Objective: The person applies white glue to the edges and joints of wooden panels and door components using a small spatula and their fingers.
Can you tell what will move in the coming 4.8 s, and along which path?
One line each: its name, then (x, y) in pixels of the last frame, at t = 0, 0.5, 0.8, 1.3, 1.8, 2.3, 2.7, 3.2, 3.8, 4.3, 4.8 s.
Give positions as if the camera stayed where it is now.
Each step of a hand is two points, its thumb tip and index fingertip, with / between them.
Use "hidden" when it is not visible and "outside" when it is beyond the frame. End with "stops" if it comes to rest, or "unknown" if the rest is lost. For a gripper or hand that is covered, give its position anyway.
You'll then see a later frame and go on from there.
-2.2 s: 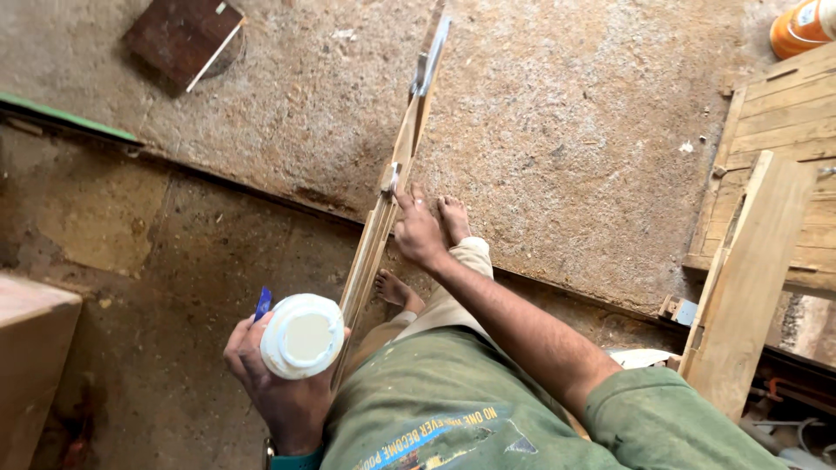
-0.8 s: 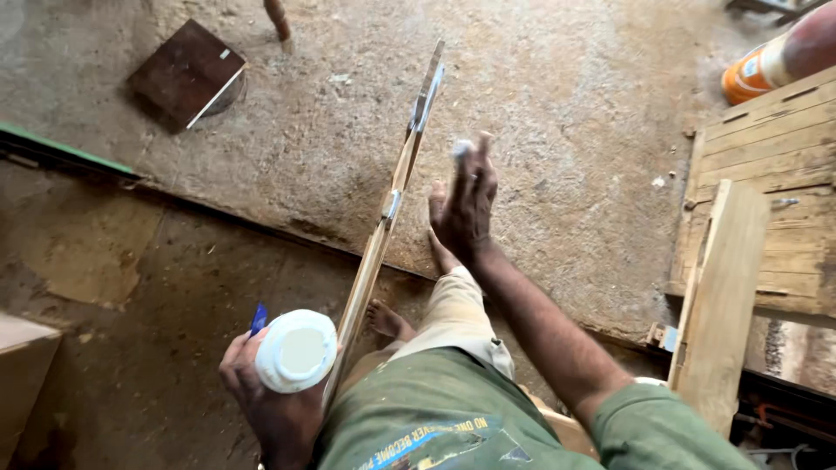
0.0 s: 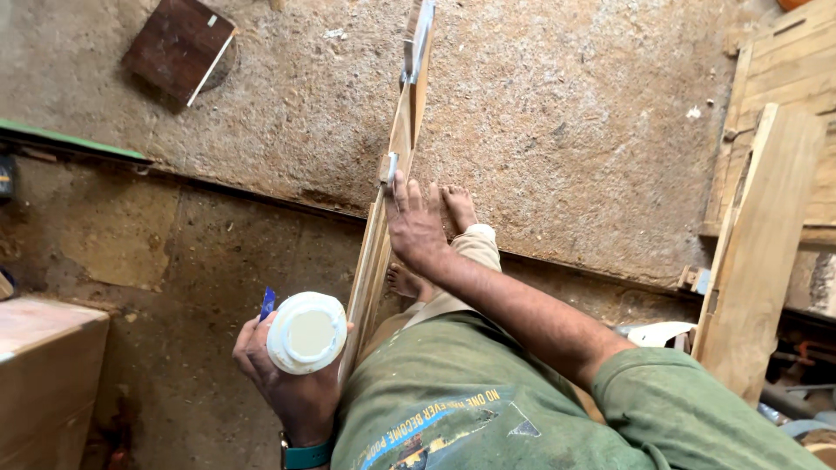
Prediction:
white glue jar with blue lid: (306, 333) (301, 331) (300, 331) (304, 332) (305, 336) (305, 333) (307, 333) (312, 332) (317, 334) (322, 328) (327, 325)
right hand: (405, 215)/(390, 183) (414, 203)/(400, 175) (408, 206)/(395, 177) (394, 216)/(390, 182) (391, 228)/(394, 187) (398, 215)/(398, 173) (409, 202)/(399, 168) (417, 220)/(393, 187) (437, 176)/(403, 155) (420, 201)/(415, 168) (421, 192)/(398, 157)

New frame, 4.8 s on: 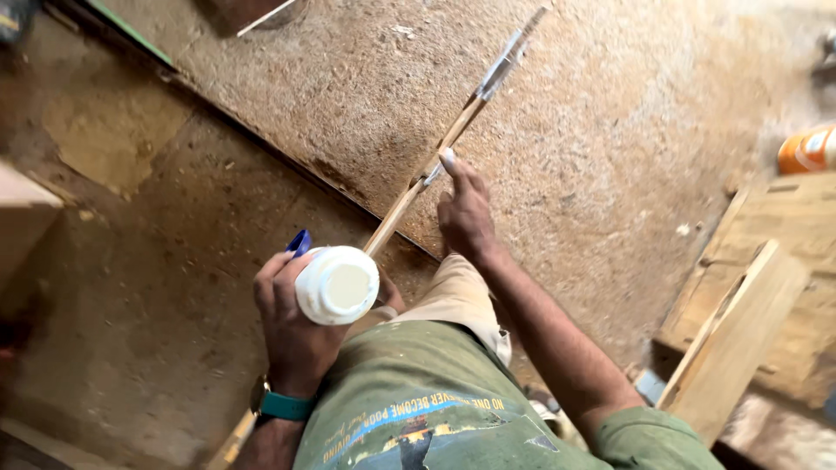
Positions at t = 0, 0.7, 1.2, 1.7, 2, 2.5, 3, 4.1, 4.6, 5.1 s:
white glue jar with blue lid: (337, 285) (339, 268) (315, 277) (303, 276) (313, 261) (310, 251) (298, 239) (394, 128) (391, 131) (378, 157)
left hand: (363, 296)/(309, 255) (350, 276)/(300, 249) (337, 273)/(274, 240) (330, 285)/(259, 256) (332, 272)/(264, 243) (340, 262)/(265, 232) (328, 245)/(251, 225) (388, 150)/(347, 124) (388, 149)/(345, 130) (388, 162)/(331, 161)
right hand: (453, 197)/(445, 157) (455, 179)/(420, 150) (447, 142)/(422, 120) (465, 174)/(437, 152) (445, 191)/(441, 147) (470, 165)/(453, 139) (475, 143)/(448, 151) (453, 91)/(426, 107) (465, 124)/(430, 127) (474, 108)/(437, 116)

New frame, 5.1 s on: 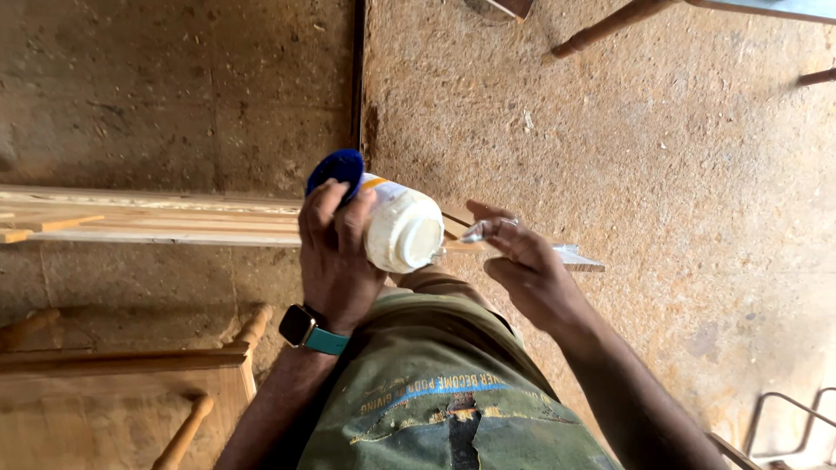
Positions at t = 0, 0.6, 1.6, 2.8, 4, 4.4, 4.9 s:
white glue jar with blue lid: (397, 226) (355, 230) (325, 218) (364, 241) (369, 237) (361, 238) (359, 239)
left hand: (399, 232)/(365, 192) (369, 237)/(320, 198) (340, 217)/(289, 184) (382, 246)/(327, 216) (386, 245)/(338, 208) (378, 243)/(328, 210) (378, 247)/(326, 214)
right hand: (488, 274)/(464, 248) (468, 260)/(446, 233) (472, 248)/(423, 246) (466, 223)/(435, 220) (471, 241)/(429, 240) (454, 227)/(424, 243) (474, 241)/(438, 251)

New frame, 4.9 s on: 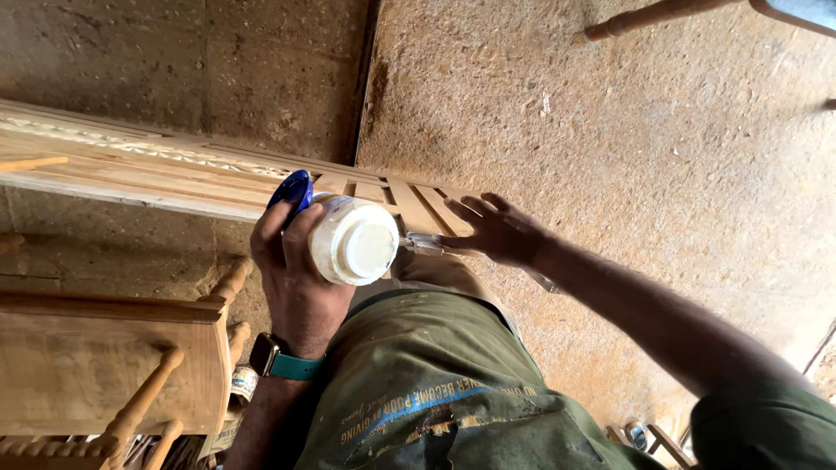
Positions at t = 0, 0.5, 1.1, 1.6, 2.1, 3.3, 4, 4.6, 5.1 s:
white glue jar with blue lid: (350, 239) (348, 240) (340, 239) (305, 246) (211, 284) outside outside outside outside
carved wooden door panel: (229, 179) (229, 179) (229, 179) (229, 179) (203, 186) outside outside outside outside
left hand: (370, 248)/(316, 210) (368, 249)/(312, 210) (357, 242)/(301, 208) (333, 247)/(261, 215) (249, 275)/(174, 255) (18, 333)/outside outside outside outside
right hand: (472, 239)/(433, 245) (479, 236)/(440, 238) (426, 273)/(425, 239) (453, 273)/(448, 235) (441, 279)/(435, 237) (74, 332)/(41, 298) outside outside outside

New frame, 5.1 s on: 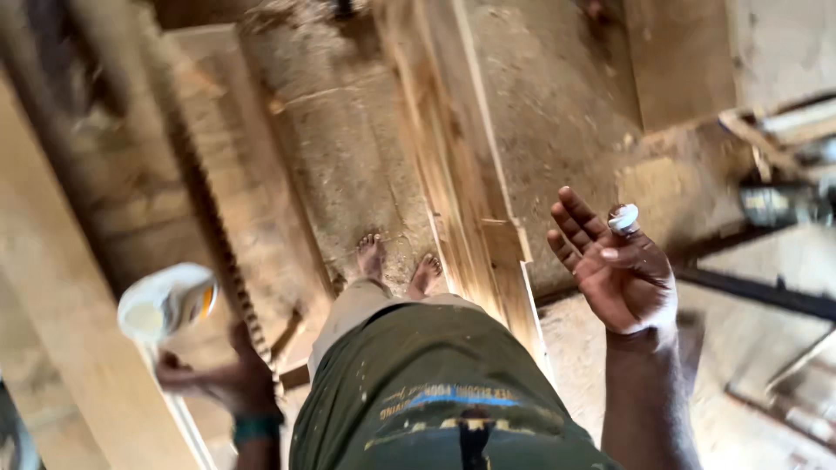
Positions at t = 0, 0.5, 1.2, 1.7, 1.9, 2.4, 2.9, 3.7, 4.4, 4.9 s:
carved wooden door panel: (470, 215) (574, 251) (633, 255) (712, 207) (634, 208) (521, 216) (490, 211) (486, 116) (497, 15) (514, 7)
left hand: (246, 316)/(167, 346) (509, 250)/(531, 226) (493, 235)/(496, 236) (486, 238)/(497, 218) (435, 259)/(438, 245) (403, 261)/(404, 250) (388, 248)/(389, 226) (409, 161)/(414, 138) (428, 34)/(427, 36) (419, 31)/(420, 34)
right hand: (610, 253)/(619, 216) (658, 354)/(656, 322) (617, 352)/(605, 334) (605, 312)/(592, 285) (568, 293)/(558, 267) (515, 263)/(516, 242) (534, 276)/(534, 257) (492, 181)/(531, 157) (471, 166)/(500, 155) (470, 171)/(490, 164)

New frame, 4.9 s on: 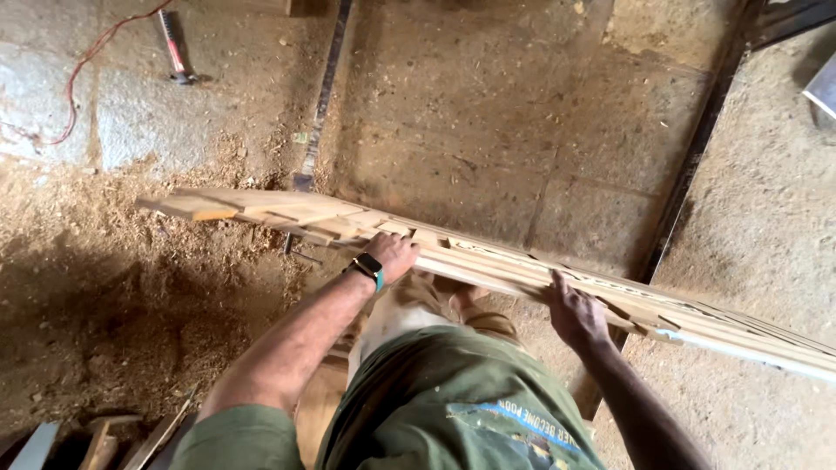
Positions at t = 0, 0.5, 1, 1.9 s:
carved wooden door panel: (483, 265) (509, 265) (533, 267) (556, 285)
left hand: (410, 256)/(410, 252) (422, 238)/(389, 243) (408, 238)/(393, 235) (443, 259)/(432, 258)
right hand: (555, 299)/(558, 272) (556, 303)/(555, 275) (543, 302)/(545, 273) (526, 303)/(539, 284)

